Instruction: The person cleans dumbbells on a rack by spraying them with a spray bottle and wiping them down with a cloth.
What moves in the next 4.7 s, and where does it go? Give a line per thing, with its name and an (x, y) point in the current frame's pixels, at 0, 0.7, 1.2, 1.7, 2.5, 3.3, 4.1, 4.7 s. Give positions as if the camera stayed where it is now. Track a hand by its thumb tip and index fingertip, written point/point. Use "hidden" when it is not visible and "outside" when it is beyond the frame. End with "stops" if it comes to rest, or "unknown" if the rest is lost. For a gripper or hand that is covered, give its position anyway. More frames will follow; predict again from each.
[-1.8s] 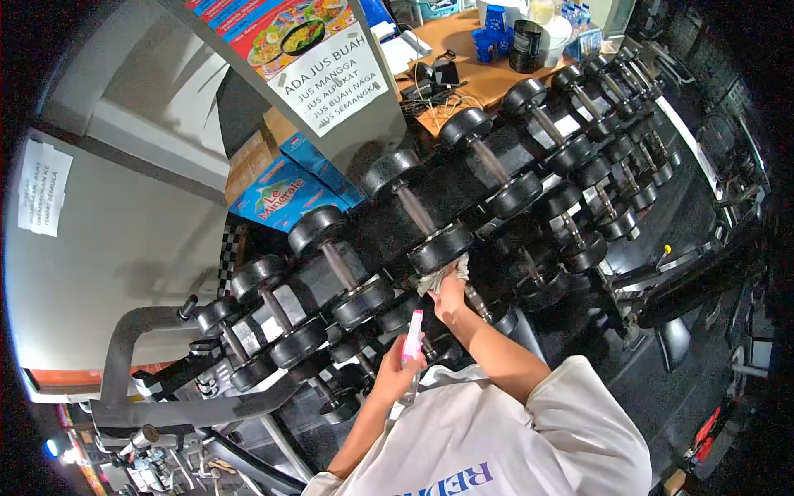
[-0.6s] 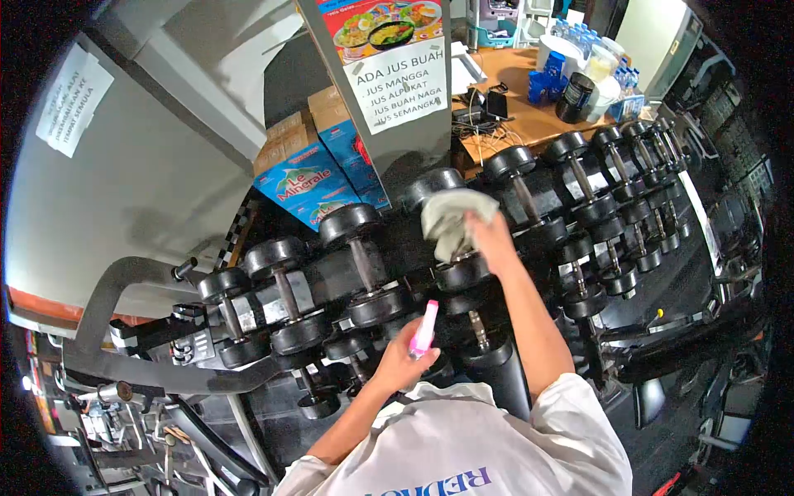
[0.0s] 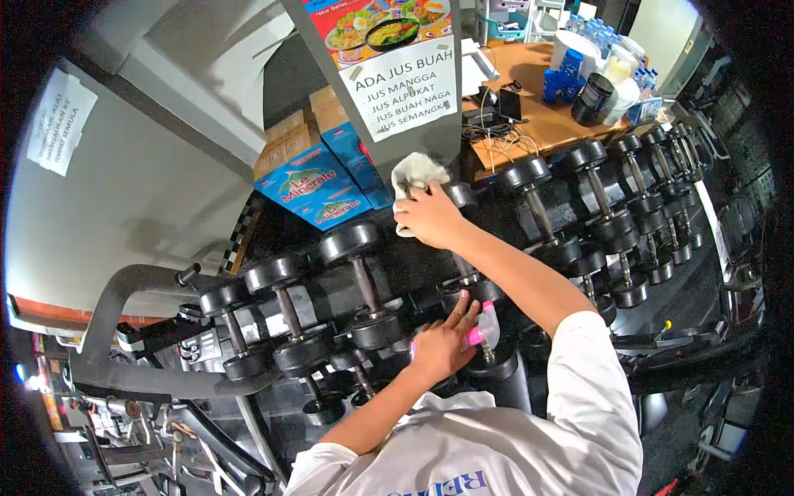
grayish-white cleaning cloth: (416, 186) (444, 172) (489, 207) (429, 184) (458, 218) (460, 233) (424, 267) (461, 225)
right hand: (413, 221)/(407, 216) (443, 171)/(447, 172) (483, 200)/(478, 194) (426, 223)/(426, 202) (464, 225)/(463, 209) (449, 234)/(454, 218) (414, 261)/(415, 247) (445, 243)/(449, 220)

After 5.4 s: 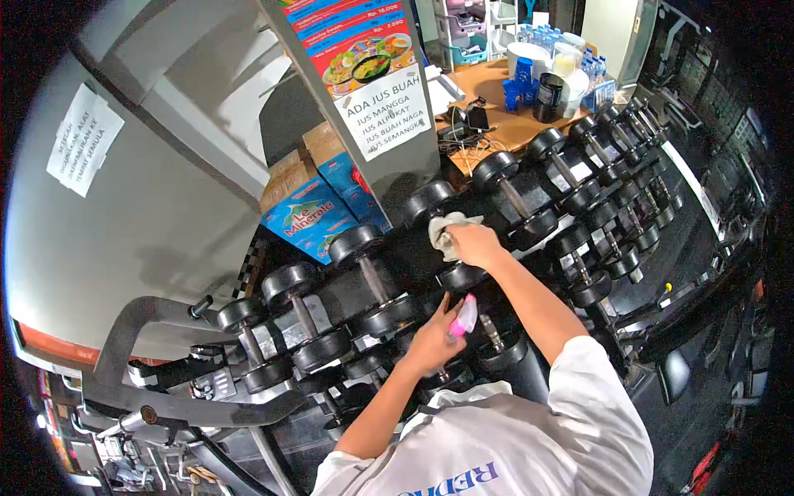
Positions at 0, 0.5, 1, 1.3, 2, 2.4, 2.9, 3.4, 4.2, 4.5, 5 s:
pink and white spray bottle: (453, 331) (385, 415) (385, 452) (406, 459) (402, 410) (407, 387) (424, 373) (420, 389) (399, 456) (414, 475) (486, 490)
grayish-white cleaning cloth: (450, 233) (523, 274) (395, 434) (434, 440) (452, 324) (464, 261) (483, 238) (462, 273) (436, 434) (440, 470) (508, 487)
left hand: (461, 341)/(458, 297) (399, 408)/(392, 388) (392, 452)/(389, 430) (417, 461)/(413, 433) (417, 414)/(412, 380) (420, 385)/(414, 360) (442, 372)/(437, 350) (438, 390)/(434, 368) (413, 459)/(412, 438) (429, 480)/(428, 461) outside/(500, 476)
right hand: (457, 243)/(452, 232) (541, 261)/(547, 249) (397, 440)/(399, 411) (440, 441)/(447, 414) (467, 329)/(462, 301) (444, 274)/(448, 256) (490, 240)/(488, 236) (441, 307)/(442, 284) (441, 426)/(439, 413) (434, 471)/(437, 448) (503, 489)/(511, 467)

